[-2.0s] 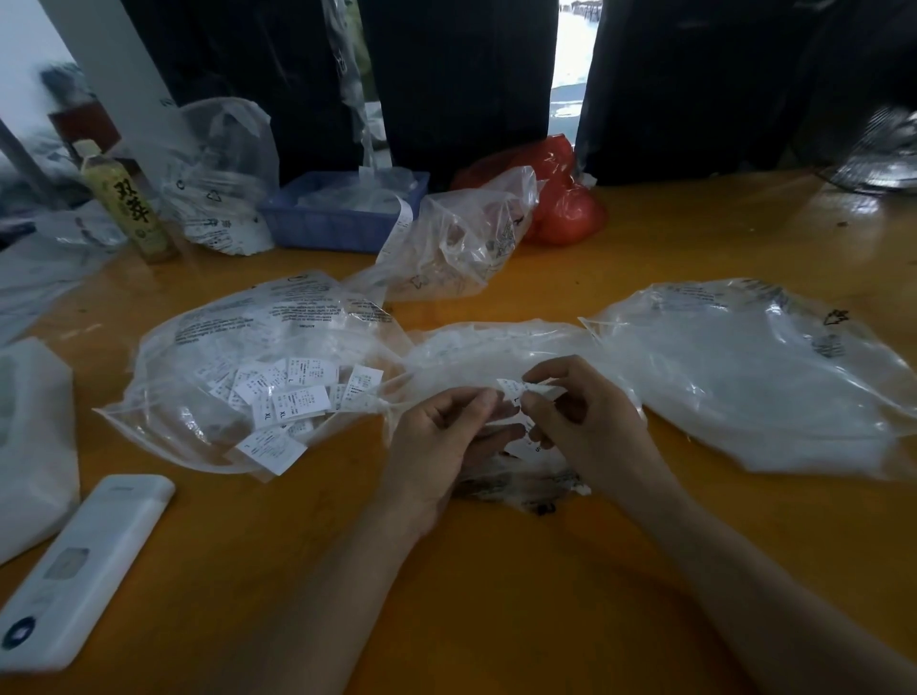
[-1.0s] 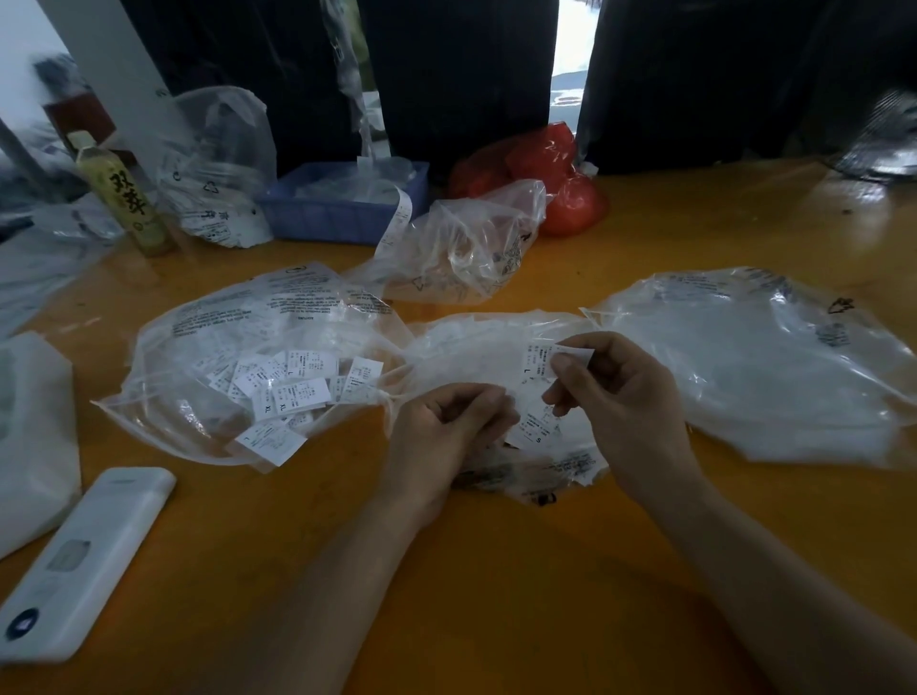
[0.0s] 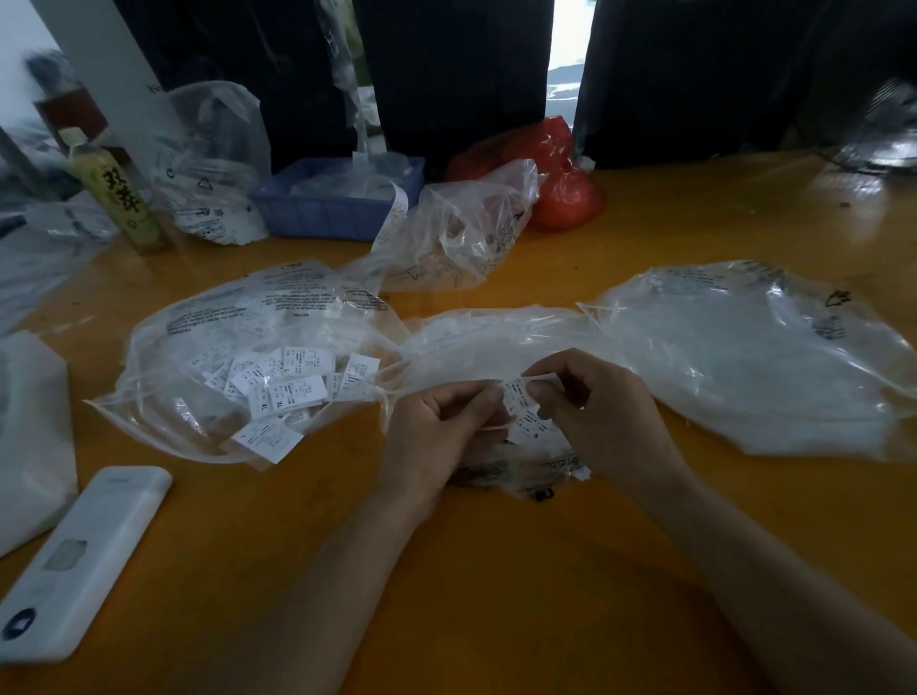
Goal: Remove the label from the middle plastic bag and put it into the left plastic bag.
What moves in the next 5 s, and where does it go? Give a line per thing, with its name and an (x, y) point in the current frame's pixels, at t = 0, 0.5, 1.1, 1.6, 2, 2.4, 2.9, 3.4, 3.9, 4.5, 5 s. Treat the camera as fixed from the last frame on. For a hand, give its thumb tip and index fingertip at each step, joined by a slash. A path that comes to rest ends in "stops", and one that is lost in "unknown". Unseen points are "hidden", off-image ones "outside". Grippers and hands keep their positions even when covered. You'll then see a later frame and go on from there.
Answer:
white printed label: (526, 393) (509, 398) (500, 397) (422, 394) (361, 392) (302, 390) stops
small clear plastic pouch: hidden hidden hidden hidden hidden hidden hidden (519, 389) (502, 411) (501, 403) (501, 411)
left hand: (495, 388)/(500, 379) (494, 386)/(496, 378) (497, 395)/(496, 364) (308, 364)/(302, 375) (319, 346)/(311, 372) (441, 356)/(464, 380) (476, 373)/(494, 404) (510, 379)/(511, 358) (496, 378)/(499, 376) (492, 377)/(491, 374) (496, 388)/(496, 374)
right hand: (534, 381)/(528, 373) (532, 378)/(536, 350) (527, 384)/(523, 372) (562, 355)/(559, 350) (714, 346)/(698, 322) (698, 327)/(704, 323) (733, 331)/(741, 351) (529, 379)/(537, 369) (507, 396)/(513, 397) (512, 390)/(517, 394) (512, 438)/(508, 396)

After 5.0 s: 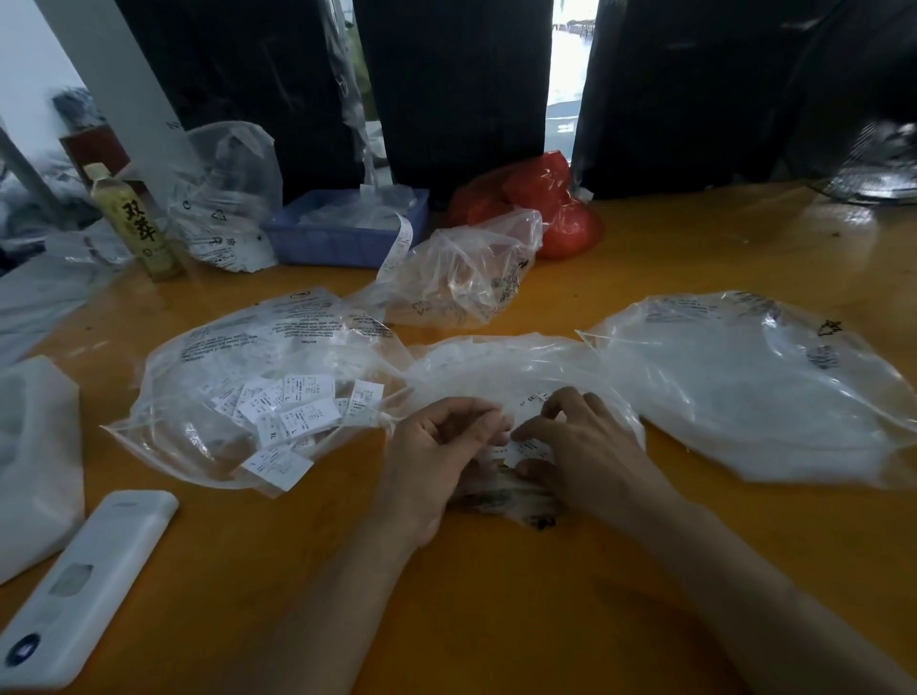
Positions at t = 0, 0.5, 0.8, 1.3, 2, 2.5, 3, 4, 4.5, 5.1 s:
white printed label: hidden (542, 414) (551, 405) (569, 381) (542, 407) (529, 422) (506, 425) hidden hidden (314, 416)
left hand: (497, 414)/(497, 400) (492, 416)/(499, 401) (485, 406)/(496, 397) (494, 418)/(505, 404) (503, 415)/(509, 401) (508, 422)/(512, 408) (492, 410)/(496, 394) (342, 397)/(342, 388) (365, 369)/(362, 396) (481, 399)/(493, 407)
right hand: (513, 463)/(509, 421) (540, 387)/(554, 399) (550, 379)/(550, 397) (559, 380)/(555, 374) (538, 408)/(530, 389) (534, 419)/(515, 384) (522, 412)/(525, 407) (573, 376)/(573, 366) (721, 388)/(708, 357) (693, 339)/(692, 333)

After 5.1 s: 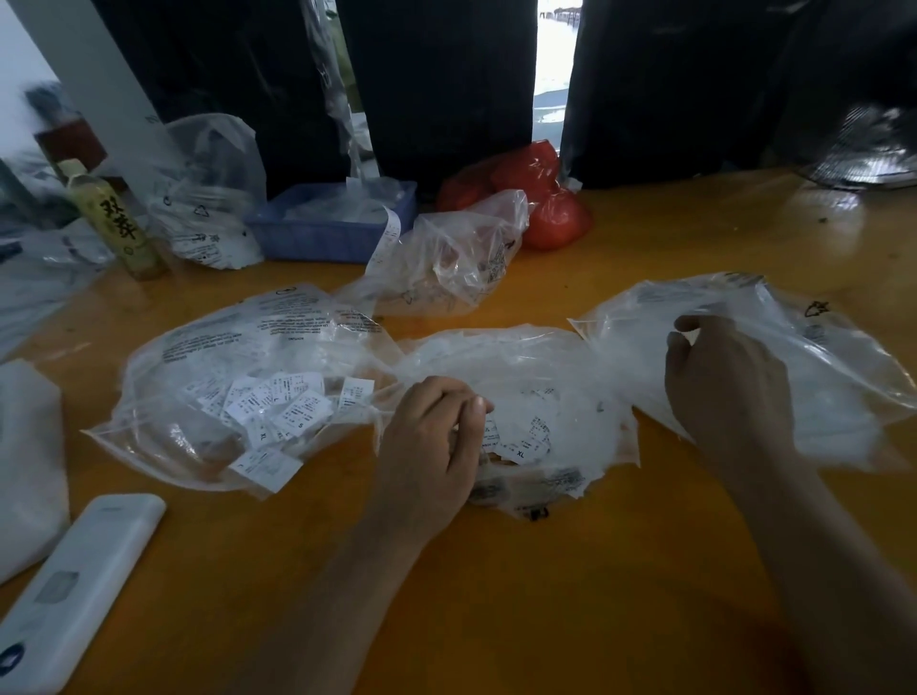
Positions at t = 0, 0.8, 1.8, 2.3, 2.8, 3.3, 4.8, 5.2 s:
white printed label: hidden hidden hidden hidden hidden hidden (544, 373) (524, 392)
small clear plastic pouch: hidden (511, 420) (504, 431) (478, 420) (483, 419) (484, 418) (494, 423) (499, 424)
left hand: (471, 393)/(484, 400) (499, 409)/(504, 399) (494, 411)/(497, 413) (466, 400)/(471, 391) (471, 396)/(480, 390) (474, 398)/(481, 389) (485, 411)/(492, 393) (493, 407)/(498, 397)
right hand: (683, 328)/(682, 322) (509, 422)/(502, 375) (509, 407)/(512, 411) (539, 405)/(530, 392) (520, 427)/(532, 417) (503, 433)/(506, 404) (565, 370)/(559, 353) (543, 382)/(539, 363)

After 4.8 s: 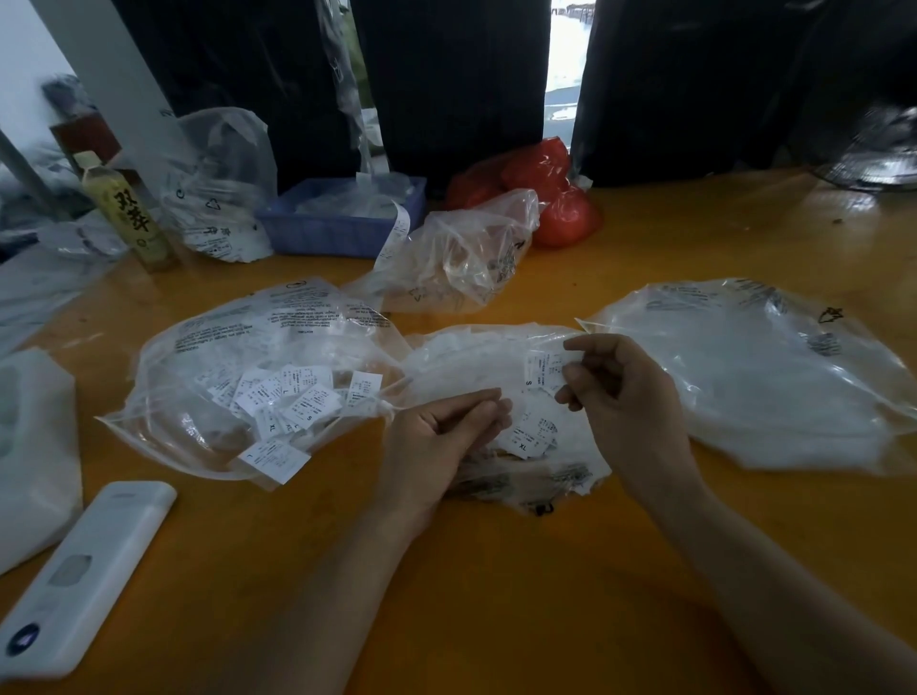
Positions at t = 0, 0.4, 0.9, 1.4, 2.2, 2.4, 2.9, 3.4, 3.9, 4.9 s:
white printed label: (552, 368) (532, 388) (524, 395) (514, 407) (504, 419) (506, 422) (501, 435) (497, 426) (504, 406) hidden
left hand: (492, 405)/(500, 388) (501, 401)/(506, 392) (488, 398)/(492, 385) (494, 403)/(489, 385) (495, 402)/(491, 383) (494, 402)/(489, 384) (499, 405)/(495, 391) (497, 399)/(490, 379) (506, 412)/(495, 385) (313, 393)/(311, 376)
right hand: (573, 366)/(567, 349) (550, 378)/(547, 358) (548, 383)/(542, 365) (541, 392)/(536, 375) (518, 404)/(516, 385) (525, 396)/(528, 394) (512, 409)/(510, 415) (512, 411)/(512, 410) (532, 388)/(525, 383) (720, 377)/(700, 350)

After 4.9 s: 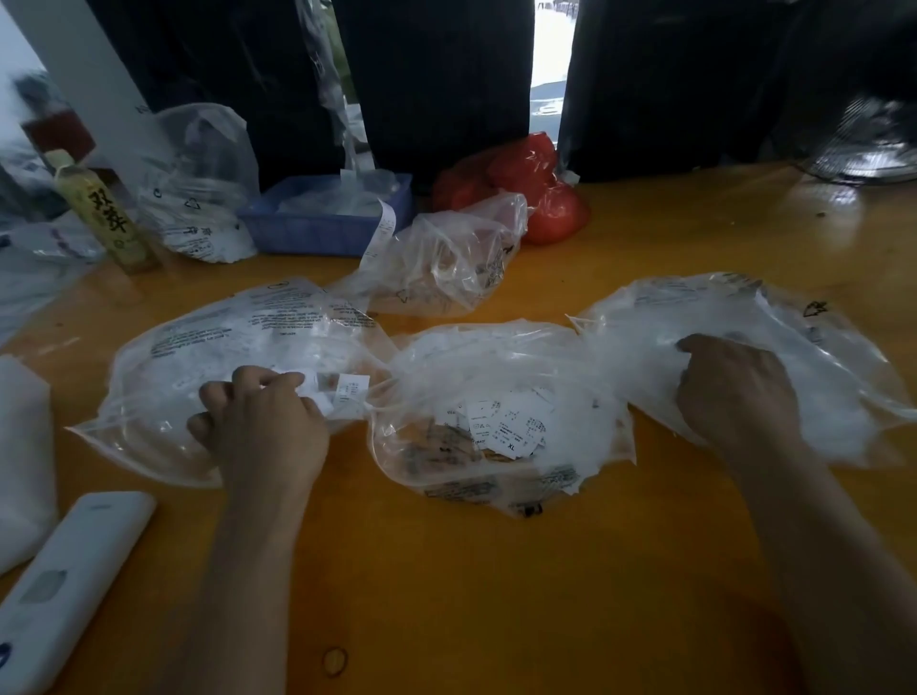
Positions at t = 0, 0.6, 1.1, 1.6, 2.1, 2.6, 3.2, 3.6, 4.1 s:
white printed label: hidden hidden hidden hidden hidden hidden (535, 404) (573, 393) (556, 389)
small clear plastic pouch: hidden hidden (508, 402) (504, 416) (502, 414) (474, 414) (475, 407) (479, 411) (481, 416)
left hand: (296, 398)/(294, 380) (484, 404)/(517, 406) (489, 379)/(504, 377) (496, 408)/(494, 401) (489, 399)/(484, 399) (462, 390)/(469, 386) (460, 388)/(470, 380) (471, 398)/(478, 386) (473, 401)/(476, 388)
right hand: (707, 373)/(687, 346) (712, 372)/(707, 385) (520, 388)/(518, 389) (515, 411)/(508, 389) (516, 397)/(510, 391) (503, 447)/(481, 412) (531, 394)/(525, 402) (570, 358)/(535, 375) (540, 384)/(547, 382)

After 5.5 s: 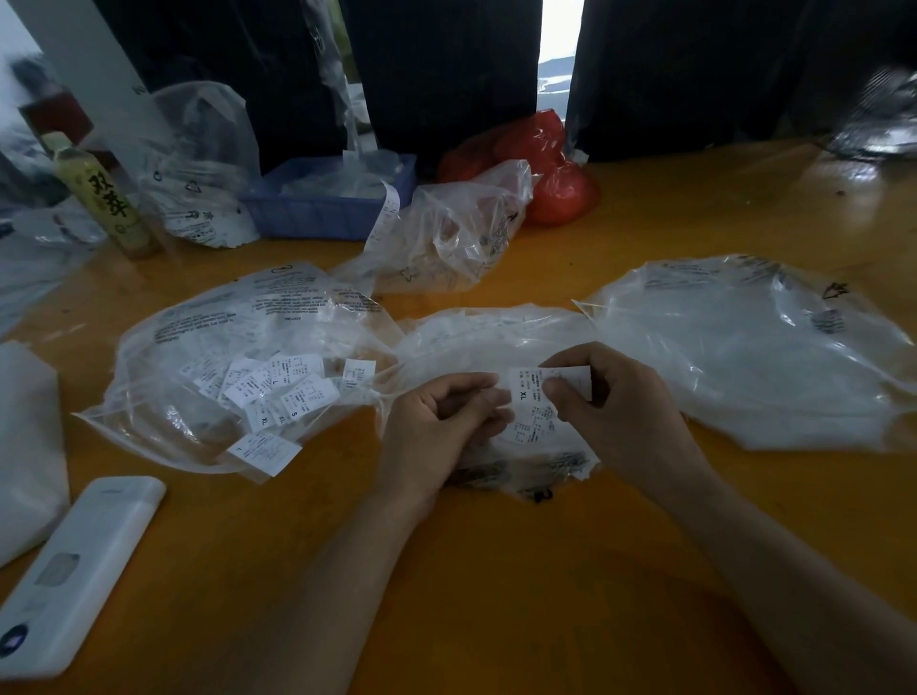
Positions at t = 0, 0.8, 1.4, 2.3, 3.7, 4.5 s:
white printed label: (550, 384) (522, 386) (504, 406) (393, 339) (288, 372) (288, 372)
small clear plastic pouch: (502, 407) (502, 403) (504, 409) (396, 339) hidden hidden
small clear plastic pouch: hidden hidden hidden hidden (629, 351) (525, 411)
left hand: (501, 387)/(499, 373) (493, 384)/(493, 371) (496, 386)/(496, 372) (383, 353)/(394, 330) (484, 369)/(517, 388) (517, 397)/(516, 385)
right hand: (546, 378)/(548, 370) (549, 373)/(555, 359) (526, 395)/(526, 387) (571, 359)/(569, 343) (634, 323)/(621, 335) (534, 390)/(538, 409)

